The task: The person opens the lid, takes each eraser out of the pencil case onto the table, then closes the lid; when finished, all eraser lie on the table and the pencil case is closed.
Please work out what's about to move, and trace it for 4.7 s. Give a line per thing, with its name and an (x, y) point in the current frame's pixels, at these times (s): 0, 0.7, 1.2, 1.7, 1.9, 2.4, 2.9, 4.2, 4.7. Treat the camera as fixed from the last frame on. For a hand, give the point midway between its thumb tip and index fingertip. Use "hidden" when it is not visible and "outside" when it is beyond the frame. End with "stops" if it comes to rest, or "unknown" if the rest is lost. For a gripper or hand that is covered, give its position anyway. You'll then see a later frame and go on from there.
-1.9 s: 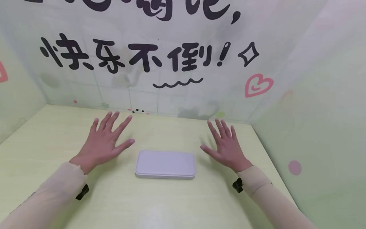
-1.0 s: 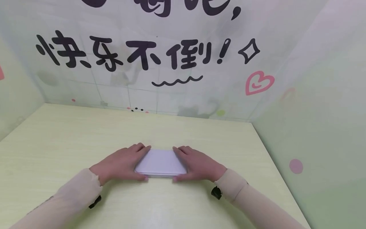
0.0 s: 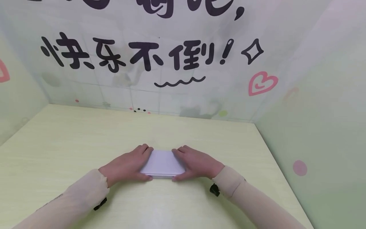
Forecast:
lavender pencil case: (164, 164) (163, 165) (163, 164) (163, 164) (164, 163) (166, 163) (165, 163) (169, 154) (169, 154)
left hand: (152, 165) (152, 165) (152, 165) (152, 165) (153, 164) (152, 164) (152, 162) (147, 157) (146, 158)
right hand: (173, 166) (173, 166) (173, 166) (173, 166) (174, 164) (174, 163) (174, 163) (191, 133) (193, 134)

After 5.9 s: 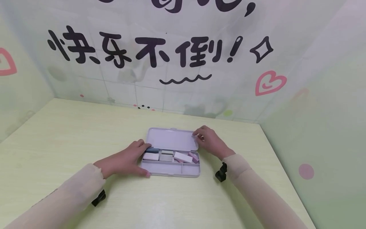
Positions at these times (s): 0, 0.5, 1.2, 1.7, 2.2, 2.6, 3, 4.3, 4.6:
long white eraser: (183, 157) (183, 157) (183, 157) (183, 157) (182, 156) (181, 154) (191, 139) (206, 131) (207, 132)
right hand: (195, 139) (183, 154) (185, 159) (184, 158) (183, 157) (182, 155) (192, 140) (208, 133) (208, 134)

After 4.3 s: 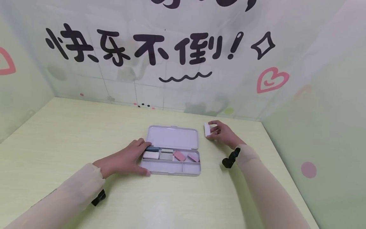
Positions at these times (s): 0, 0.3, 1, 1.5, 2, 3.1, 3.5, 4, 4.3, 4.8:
small purple eraser: (193, 158) (193, 158) (193, 158) (193, 158) (193, 158) (193, 157) (193, 152) (210, 134) (217, 133) (219, 132)
right hand: (209, 131) (208, 132) (210, 133) (197, 150) (193, 160) (193, 161) (194, 152) (212, 135) (220, 133) (221, 132)

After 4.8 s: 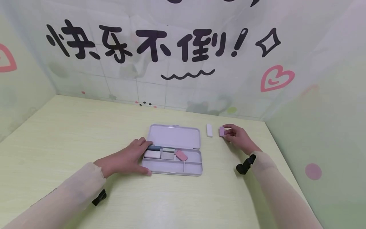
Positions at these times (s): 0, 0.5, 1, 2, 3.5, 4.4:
right hand: (224, 132) (225, 133) (225, 133) (206, 135) (182, 156) (183, 156)

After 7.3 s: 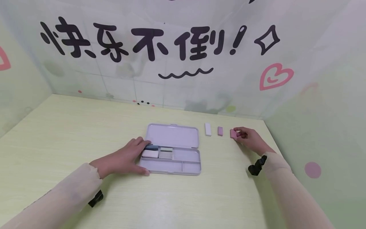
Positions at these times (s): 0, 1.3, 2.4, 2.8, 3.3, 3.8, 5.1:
gray eraser: (166, 155) (166, 155) (167, 154) (171, 152) (193, 143) (227, 133) (246, 136)
right hand: (236, 135) (171, 155) (167, 156) (171, 154) (195, 144) (228, 135) (248, 138)

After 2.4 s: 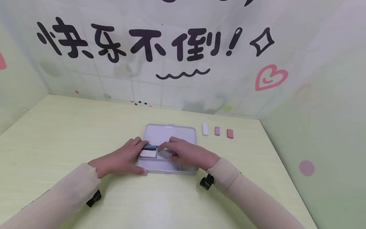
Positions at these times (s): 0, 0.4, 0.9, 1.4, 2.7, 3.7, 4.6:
gray eraser: (165, 154) (169, 152) (190, 143) (223, 133) (243, 136) stops
right hand: (165, 155) (169, 154) (192, 144) (225, 135) (245, 138) (246, 136) (199, 138)

